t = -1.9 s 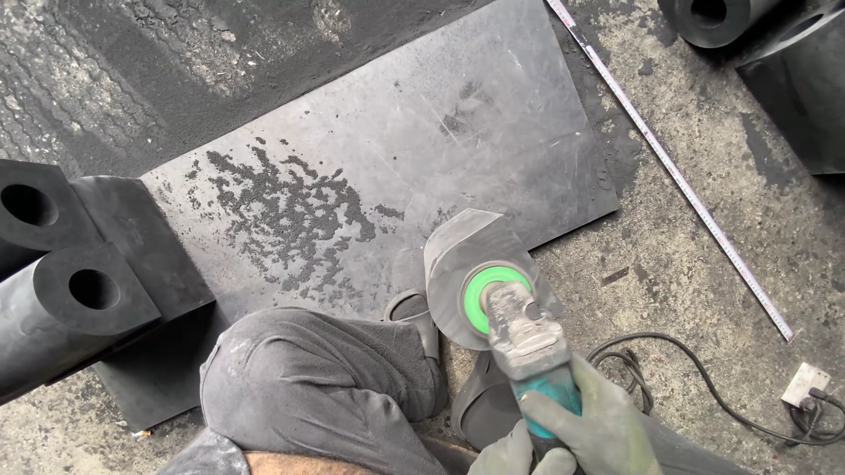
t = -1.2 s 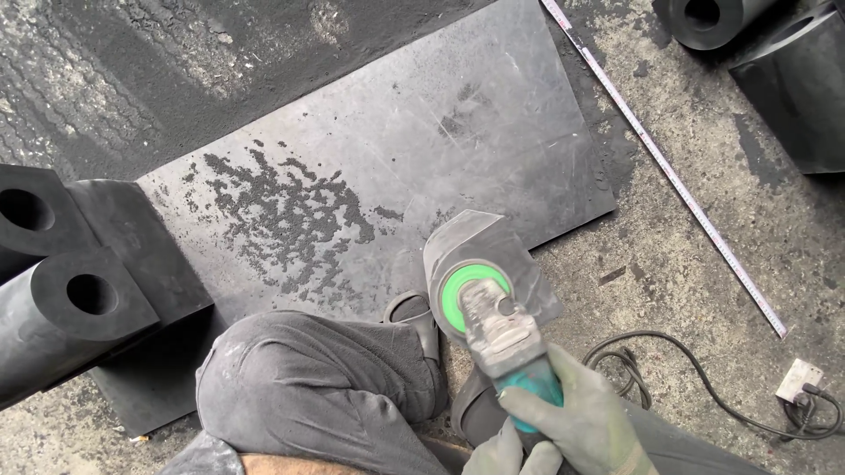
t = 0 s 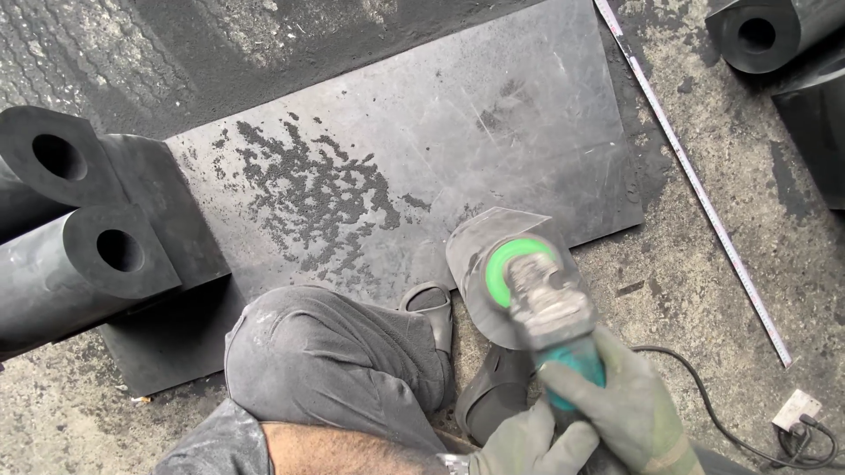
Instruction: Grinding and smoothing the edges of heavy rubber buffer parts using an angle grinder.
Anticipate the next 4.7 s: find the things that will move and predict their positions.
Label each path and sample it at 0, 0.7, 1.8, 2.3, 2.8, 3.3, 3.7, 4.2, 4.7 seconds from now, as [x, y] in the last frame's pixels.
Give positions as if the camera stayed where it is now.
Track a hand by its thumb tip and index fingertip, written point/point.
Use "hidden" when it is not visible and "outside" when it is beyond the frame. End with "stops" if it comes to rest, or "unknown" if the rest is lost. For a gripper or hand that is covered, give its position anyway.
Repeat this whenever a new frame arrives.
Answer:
teal angle grinder with green disc: [557, 330] [570, 339] [747, 336] [797, 379] [773, 377] [649, 368] [548, 374] [546, 371] [560, 362]
black rubber buffer block with hole: [496, 269] [496, 269] [496, 269] [496, 269] [504, 272] [516, 226] [521, 227] [530, 233] [532, 233]
left hand: [580, 445]/[576, 414] [595, 452]/[584, 404] [644, 427]/[583, 375] [591, 413]/[596, 372] [526, 257]/[551, 237] [514, 219]/[500, 174] [519, 196]/[510, 175] [526, 208]/[512, 179] [529, 209]/[515, 178]
right hand: [543, 372]/[551, 340] [557, 388]/[569, 346] [750, 358]/[715, 322] [819, 391]/[760, 355] [765, 396]/[726, 365] [616, 394]/[642, 365] [527, 410]/[562, 366] [529, 405]/[559, 363] [538, 398]/[566, 366]

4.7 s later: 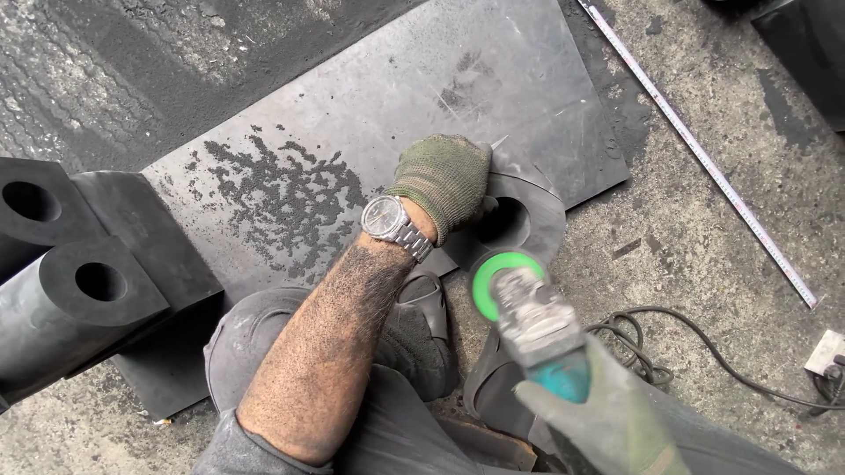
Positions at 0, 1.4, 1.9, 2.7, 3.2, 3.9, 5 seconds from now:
teal angle grinder with green disc: [547, 348] [544, 368] [557, 360] [522, 375] [538, 371] [579, 336] [571, 325]
black rubber buffer block with hole: [504, 222] [497, 221] [494, 218] [500, 220] [501, 220] [486, 225] [488, 226]
left hand: [489, 202]/[472, 172] [477, 176]/[472, 166] [470, 176]/[466, 171] [477, 182]/[472, 172] [476, 173]/[475, 169] [485, 169]/[485, 161] [466, 198]/[476, 173]
right hand: [526, 388]/[557, 350] [521, 410]/[554, 360] [531, 407]/[560, 360] [504, 414]/[538, 359] [515, 408]/[554, 360] [543, 384]/[568, 343] [532, 366]/[566, 325]

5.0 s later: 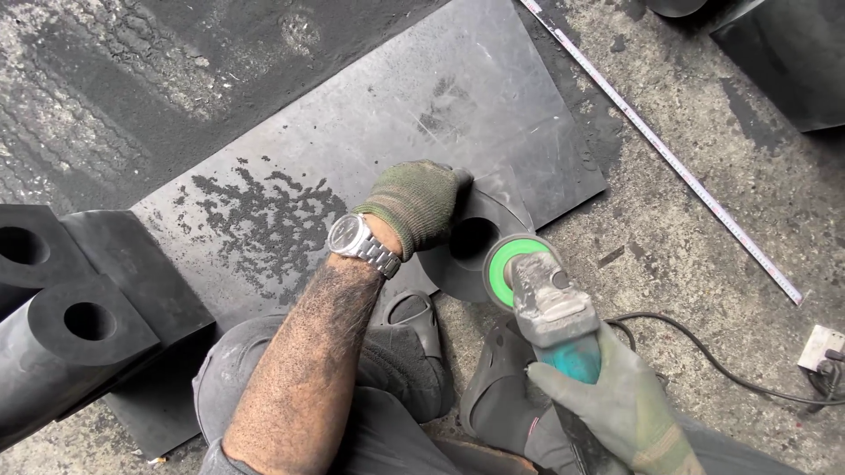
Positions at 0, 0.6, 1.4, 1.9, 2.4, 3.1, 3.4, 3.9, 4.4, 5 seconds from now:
teal angle grinder with green disc: [561, 330] [546, 338] [566, 341] [611, 332] [572, 345] [565, 348] [577, 340] [569, 323] [657, 313] [632, 335]
black rubber buffer block with hole: [475, 237] [479, 238] [478, 238] [477, 238] [473, 230] [475, 229] [479, 228] [478, 229] [482, 236] [491, 272]
left hand: [450, 212]/[460, 187] [442, 207]/[451, 191] [445, 201]/[447, 192] [438, 216]/[437, 195] [460, 213]/[445, 185] [457, 206]/[445, 183] [459, 206]/[449, 185] [439, 195]/[443, 184] [468, 228]/[436, 196] [492, 295]/[440, 311]
right hand: [525, 373]/[557, 331] [521, 374]/[549, 330] [535, 384]/[561, 345] [574, 380]/[603, 351] [545, 382]/[572, 348] [542, 396]/[561, 349] [550, 397]/[571, 351] [533, 372]/[561, 332] [613, 349]/[633, 323] [614, 358]/[604, 330]

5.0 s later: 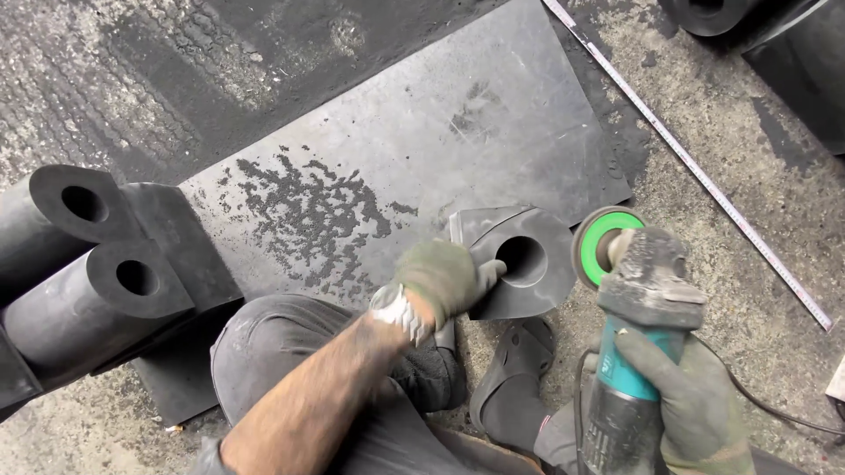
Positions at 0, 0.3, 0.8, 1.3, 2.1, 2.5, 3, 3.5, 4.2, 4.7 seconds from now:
teal angle grinder with green disc: [647, 322] [627, 321] [590, 321] [594, 314] [564, 340] [613, 329] [611, 310] [575, 309] [578, 316] [550, 333]
left hand: [514, 276]/[461, 293] [625, 412]/[599, 396] [600, 434]/[612, 407] [600, 399]/[592, 382] [589, 432]/[591, 417] [615, 408]/[596, 378] [617, 391]/[587, 359] [587, 413]/[585, 379] [579, 405]/[568, 381] [555, 423]/[559, 411]
right hand: [629, 341]/[619, 319] [621, 329]/[596, 317] [591, 339]/[575, 325] [588, 331]/[577, 321] [558, 358]/[557, 341] [607, 351]/[599, 338] [596, 333]/[587, 320] [561, 333]/[560, 323] [561, 336]/[558, 331] [555, 339]/[549, 331]

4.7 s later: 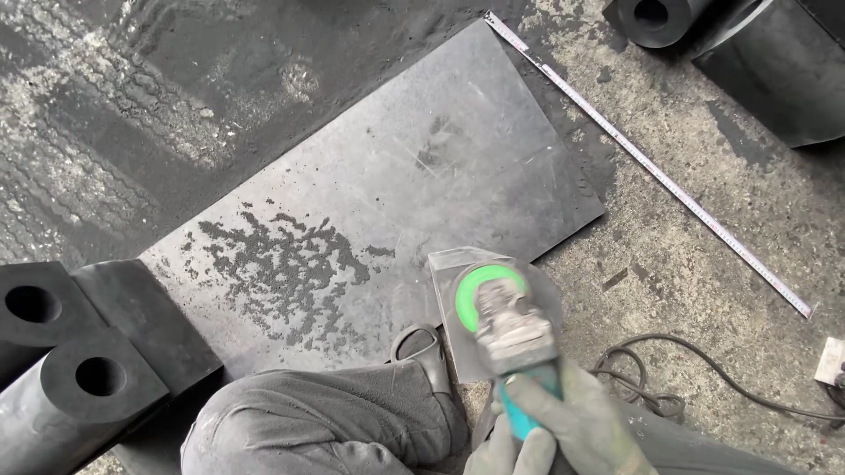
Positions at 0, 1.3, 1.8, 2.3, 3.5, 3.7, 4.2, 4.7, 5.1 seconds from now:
teal angle grinder with green disc: [519, 356] [513, 353] [520, 335] [500, 335] [543, 326] [503, 368] [510, 358] [515, 340] [528, 342]
left hand: [535, 444]/[538, 431] [543, 435]/[534, 420] [541, 420]/[535, 411] [534, 419]/[521, 390] [559, 431]/[547, 398] [541, 431]/[535, 426] [527, 438]/[521, 421] [519, 433]/[515, 402] [527, 431]/[522, 403]
right hand: [520, 372]/[517, 357] [504, 375]/[505, 357] [503, 361]/[510, 350] [490, 358]/[499, 344] [530, 360]/[531, 351] [507, 388]/[513, 365] [504, 387]/[505, 368] [498, 368]/[497, 354] [513, 369]/[507, 353]

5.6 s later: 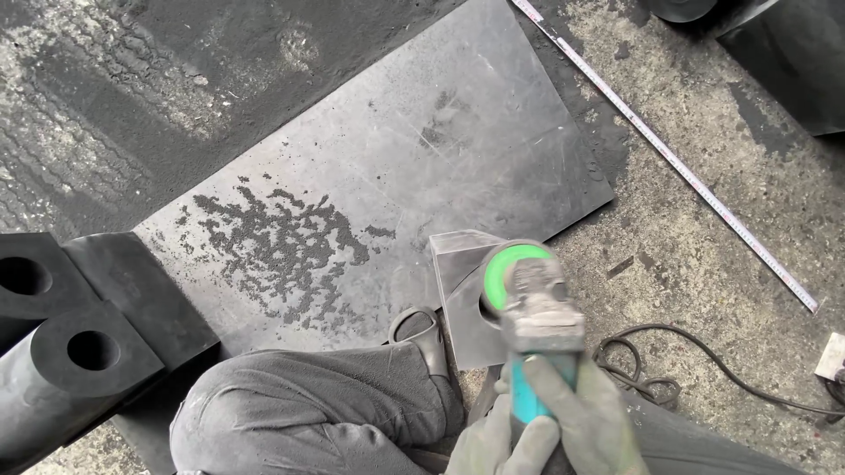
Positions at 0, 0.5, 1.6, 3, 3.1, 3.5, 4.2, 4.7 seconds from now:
teal angle grinder with green disc: [543, 338] [504, 364] [519, 341] [772, 403] [777, 409] [782, 433] [626, 367] [568, 345]
black rubber buffer block with hole: [481, 296] [481, 296] [481, 296] [481, 296] [481, 296] [500, 299] [509, 277] [509, 277]
left hand: [538, 429]/[535, 411] [512, 419]/[514, 423] [541, 438]/[538, 410] [582, 368]/[558, 291] [597, 440]/[592, 379] [522, 384]/[511, 332] [594, 439]/[596, 433] [560, 412]/[555, 389]
right hand: [528, 360]/[525, 344] [508, 382]/[511, 356] [511, 362]/[512, 348] [802, 427]/[730, 377] [801, 432]/[727, 386] [818, 458]/[735, 397] [620, 400]/[590, 366] [570, 381]/[547, 357]

